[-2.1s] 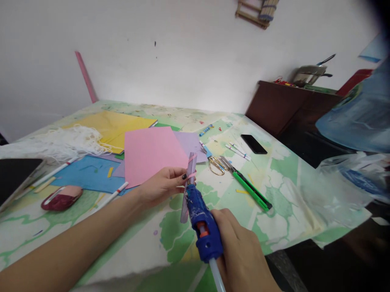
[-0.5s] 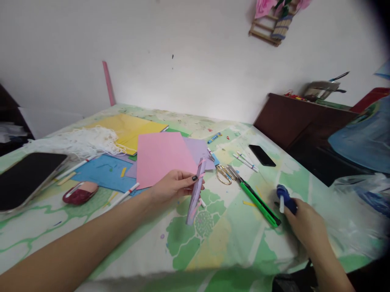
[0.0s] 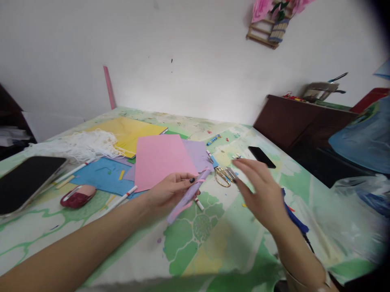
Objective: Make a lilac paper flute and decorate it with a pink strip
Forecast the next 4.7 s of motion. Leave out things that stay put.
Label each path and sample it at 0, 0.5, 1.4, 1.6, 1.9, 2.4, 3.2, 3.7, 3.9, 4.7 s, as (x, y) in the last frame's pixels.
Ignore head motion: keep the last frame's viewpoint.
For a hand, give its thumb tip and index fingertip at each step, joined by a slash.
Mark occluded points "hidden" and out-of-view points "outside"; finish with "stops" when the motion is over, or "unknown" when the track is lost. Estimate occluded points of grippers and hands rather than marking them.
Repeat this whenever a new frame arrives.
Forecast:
lilac paper flute: (190, 195) (193, 161) (194, 167) (194, 166) (195, 168) (193, 170) (192, 168) stops
left hand: (198, 181)/(199, 183) (191, 172)/(192, 175) (196, 183)/(197, 181) (195, 182)/(196, 176) (193, 174)/(193, 174) (185, 173)/(189, 175) (185, 174)/(185, 180) (186, 171)/(189, 173) (191, 172)/(190, 166) (194, 177)/(191, 167)
right hand: (240, 179)/(233, 164) (196, 183)/(193, 180) (189, 191)/(189, 183) (189, 190)/(192, 185) (191, 187)/(192, 184) (187, 188)/(189, 184) (186, 188)/(188, 185) (187, 188)/(190, 182) (186, 190)/(189, 181) (185, 191)/(186, 185)

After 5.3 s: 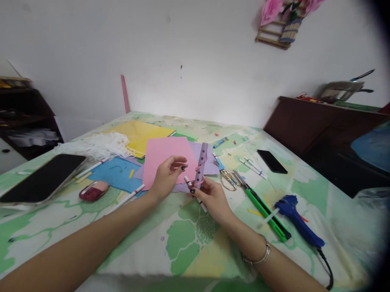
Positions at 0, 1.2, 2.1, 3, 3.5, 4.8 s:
lilac paper flute: (200, 166) (213, 159) (213, 160) (213, 162) (212, 161) (209, 162)
left hand: (186, 167)/(186, 160) (178, 163)/(177, 160) (168, 160)/(167, 155) (177, 167)/(172, 165) (178, 168)/(175, 166) (176, 160)/(170, 165)
right hand: (190, 189)/(192, 187) (204, 176)/(203, 177) (201, 182)/(209, 176) (201, 183)/(211, 176) (201, 184)/(211, 176) (201, 185)/(208, 179)

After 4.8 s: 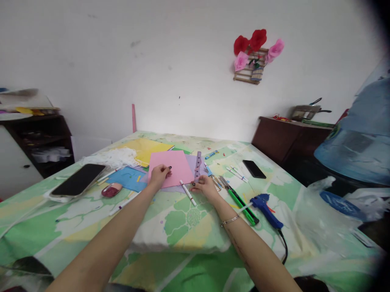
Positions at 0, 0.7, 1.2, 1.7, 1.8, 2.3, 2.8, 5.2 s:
lilac paper flute: (197, 167) (182, 174) (182, 174) (181, 175) (181, 175) (180, 175) (186, 170) (215, 163)
left hand: (173, 166)/(169, 171) (175, 162)/(177, 159) (175, 162)/(176, 161) (175, 164)/(175, 162) (175, 165)/(174, 163) (173, 165)/(171, 161) (167, 161)/(163, 162) unknown
right hand: (191, 185)/(197, 181) (186, 191)/(186, 189) (186, 192)/(185, 190) (186, 192)/(185, 189) (186, 192)/(185, 189) (186, 191)/(186, 189) (188, 187)/(189, 185) unknown

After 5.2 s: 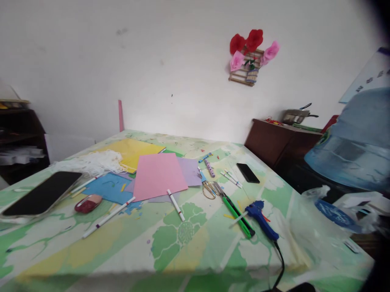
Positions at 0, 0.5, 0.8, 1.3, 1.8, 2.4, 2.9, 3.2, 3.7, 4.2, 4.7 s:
white marker with pink band: (176, 205) (176, 205) (176, 205) (174, 199) (187, 192) (182, 192) (182, 193) (180, 192) (192, 185) (201, 184) (229, 180)

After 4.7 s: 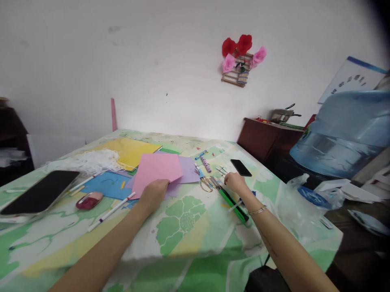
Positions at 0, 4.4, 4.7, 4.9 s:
white marker with pink band: (224, 174) (230, 189) stops
pink paper sheet: (157, 171) (175, 180) stops
gold-handled scissors: (205, 182) (202, 176) (203, 170) (199, 163)
right hand: (224, 180)/(227, 180) (205, 180)/(204, 175) (200, 169)/(200, 166) (195, 164)/(196, 163)

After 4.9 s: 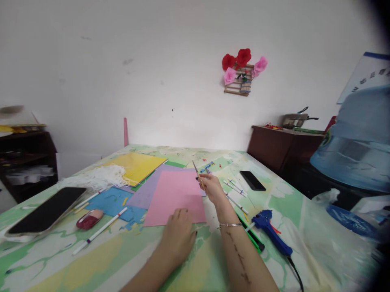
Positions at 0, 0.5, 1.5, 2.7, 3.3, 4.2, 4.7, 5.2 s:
gold-handled scissors: (200, 178) (207, 182) (212, 179) (199, 184) (198, 186) (204, 190) (204, 189) (206, 192)
thin pink paper scrap: hidden hidden (183, 188) (151, 174) (151, 179) hidden hidden hidden
left hand: (193, 230)/(193, 221) (175, 210)/(181, 205) (174, 182)/(176, 184) (161, 188)/(156, 179) (164, 201)/(156, 192) (167, 203)/(158, 194) (166, 202)/(159, 186) (158, 195)/(152, 184)
right hand: (198, 178)/(198, 177) (200, 171)/(197, 180) (209, 167)/(205, 174) (193, 175)/(192, 181) (189, 181)/(192, 185) (198, 189)/(202, 189) (196, 187)/(199, 187) (200, 197)/(204, 197)

